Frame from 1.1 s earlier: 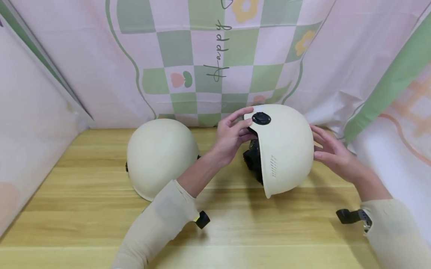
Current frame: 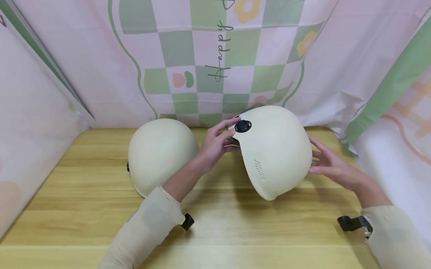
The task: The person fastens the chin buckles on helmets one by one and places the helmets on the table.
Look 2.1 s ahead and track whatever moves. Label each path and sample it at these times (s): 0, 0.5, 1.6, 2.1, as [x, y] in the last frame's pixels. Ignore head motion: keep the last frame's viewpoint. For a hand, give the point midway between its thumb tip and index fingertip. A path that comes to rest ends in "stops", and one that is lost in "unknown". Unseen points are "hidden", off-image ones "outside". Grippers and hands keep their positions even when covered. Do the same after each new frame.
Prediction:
cream helmet: [274, 151] [272, 152] [260, 158] [258, 158]
left hand: [247, 125] [247, 131] [249, 146] [246, 148]
right hand: [316, 151] [316, 150] [304, 151] [301, 151]

